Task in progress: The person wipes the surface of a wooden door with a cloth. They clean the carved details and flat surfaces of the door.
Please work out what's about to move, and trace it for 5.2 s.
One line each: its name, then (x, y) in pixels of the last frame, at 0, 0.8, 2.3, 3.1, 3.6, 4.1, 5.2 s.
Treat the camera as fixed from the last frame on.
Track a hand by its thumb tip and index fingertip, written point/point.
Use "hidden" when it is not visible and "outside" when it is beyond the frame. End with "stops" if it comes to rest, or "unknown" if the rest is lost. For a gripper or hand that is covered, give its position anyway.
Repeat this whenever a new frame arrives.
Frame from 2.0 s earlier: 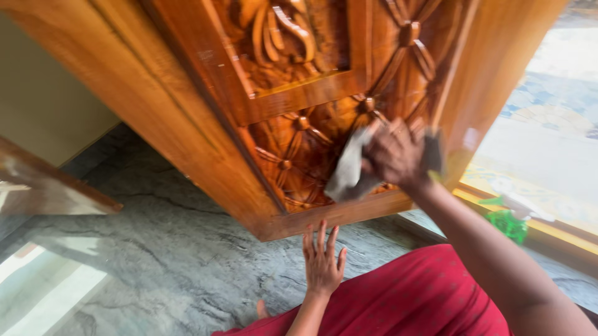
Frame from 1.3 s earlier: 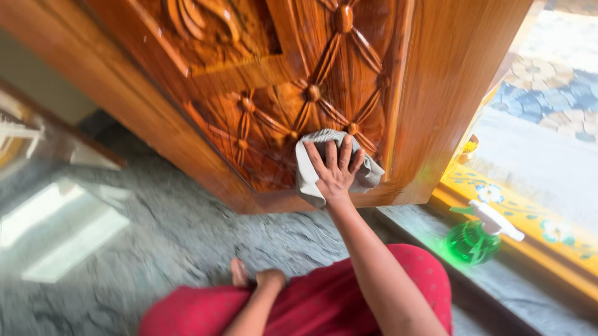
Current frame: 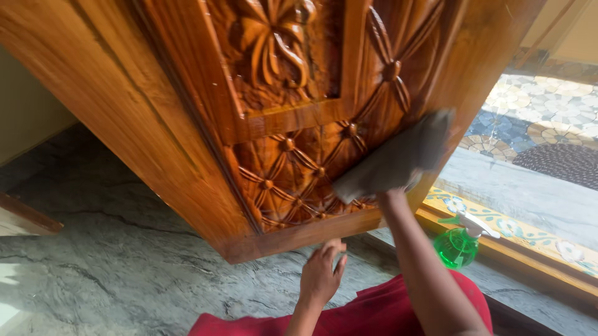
grey cleaning cloth: (397, 159) (351, 172) (335, 194) (246, 161) (284, 259) (283, 139) (386, 164)
left hand: (345, 257)/(342, 248) (301, 210)/(276, 182) (269, 219)/(236, 190) (189, 266)/(165, 228) (232, 220)/(204, 197) (243, 222)/(214, 201) (285, 235)/(257, 206)
right hand: (394, 146)/(412, 131) (368, 156)/(394, 134) (307, 207)/(309, 189) (195, 190)/(176, 161) (253, 261)/(242, 240) (308, 113)/(322, 75) (365, 178)/(393, 143)

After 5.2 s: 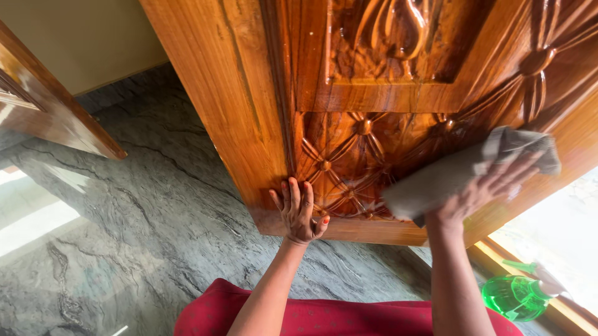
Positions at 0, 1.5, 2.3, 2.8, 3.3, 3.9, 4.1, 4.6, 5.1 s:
grey cleaning cloth: (467, 173) (340, 177) (398, 182) (385, 174) (403, 192) (306, 154) (323, 195) (440, 199) (385, 206)
left hand: (327, 218)/(306, 182) (325, 213)/(304, 186) (325, 212)/(304, 185) (325, 215)/(306, 184) (326, 211)/(308, 182) (331, 247)/(322, 211) (318, 211)/(301, 175) (336, 211)/(321, 180) (341, 211)/(322, 180)
right hand: (436, 182)/(484, 151) (313, 181)/(309, 159) (380, 175)/(395, 150) (363, 182)/(385, 156) (393, 188)/(421, 168) (282, 171)/(283, 142) (303, 211)/(298, 193) (449, 186)/(482, 176) (362, 208)/(358, 181)

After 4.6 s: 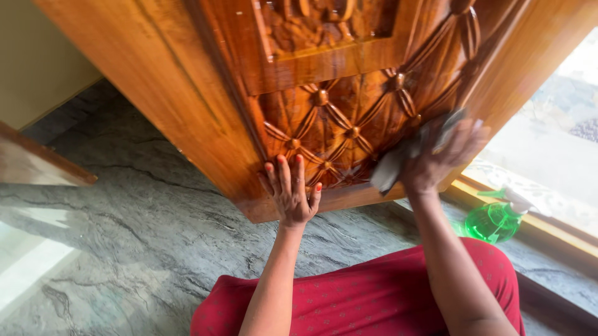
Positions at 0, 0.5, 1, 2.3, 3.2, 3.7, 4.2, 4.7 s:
grey cleaning cloth: (416, 151) (363, 170) (505, 99) (428, 190) (366, 174) (389, 154) (392, 119) (258, 158)
left hand: (318, 185)/(297, 158) (323, 184)/(298, 158) (322, 183)/(298, 162) (319, 182)/(297, 161) (392, 227)/(347, 193) (422, 177)/(405, 142) (396, 125)/(397, 85) (276, 140)/(231, 122)
right hand: (422, 137)/(450, 120) (342, 176)/(332, 151) (451, 108)/(511, 63) (414, 163)/(436, 157) (334, 185)/(335, 164) (410, 153)/(437, 134) (464, 157)/(490, 127) (407, 152)/(446, 124)

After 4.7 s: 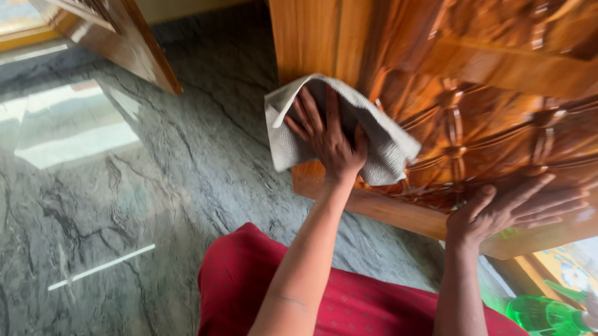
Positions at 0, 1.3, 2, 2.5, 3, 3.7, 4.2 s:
grey cleaning cloth: (338, 129) (397, 234) outside (446, 142) (548, 75) outside (509, 25)
left hand: (364, 119)/(329, 86) (399, 254)/(409, 242) outside (468, 158)/(454, 128) (499, 77)/(494, 16) (366, 18)/outside (331, 4)/outside
right hand: (490, 189)/(550, 178) outside outside (481, 180)/(536, 153) outside outside (464, 50)/outside

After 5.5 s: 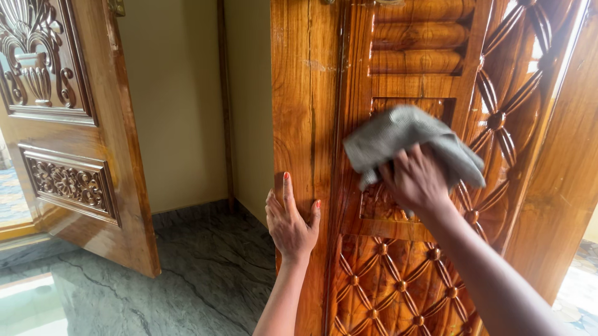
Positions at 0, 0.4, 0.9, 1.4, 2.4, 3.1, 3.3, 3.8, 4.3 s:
grey cleaning cloth: (411, 145) (452, 137) (421, 216) (340, 139) (377, 183) (403, 131) (432, 131) (414, 241) (382, 189)
left hand: (317, 199)/(285, 176) (315, 199)/(284, 175) (318, 201)/(284, 178) (291, 222)/(266, 197) (334, 293)/(323, 258) (341, 297)/(329, 261) (340, 294)/(328, 259) (343, 299)/(331, 263) (349, 305)/(333, 269)
right hand: (382, 163)/(388, 143) (407, 133)/(435, 109) (400, 212)/(397, 197) (316, 173)/(333, 149) (358, 197)/(374, 189) (371, 153)/(378, 127) (393, 144)/(404, 120) (382, 240)/(392, 216) (360, 193)/(355, 176)

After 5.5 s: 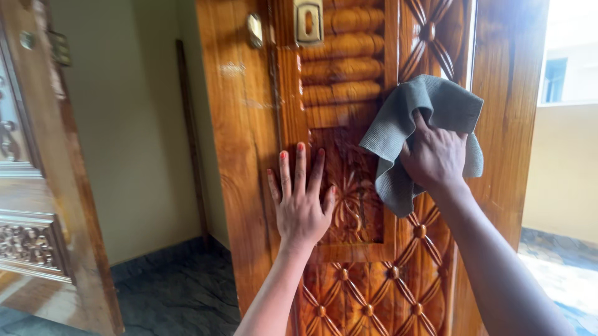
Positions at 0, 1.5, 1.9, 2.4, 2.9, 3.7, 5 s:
grey cleaning cloth: (422, 131) (477, 194) (377, 215) (274, 306) (322, 297) (357, 275) outside
left hand: (334, 185)/(322, 148) (332, 182)/(319, 152) (299, 233)/(264, 207) (251, 309)/(215, 294) (292, 304)/(276, 276) (292, 308)/(280, 279) (317, 335)/(302, 307)
right hand: (408, 144)/(414, 108) (446, 183)/(460, 153) (354, 229)/(360, 205) outside/(268, 312) (304, 316)/(314, 285) (314, 289)/(320, 282) outside

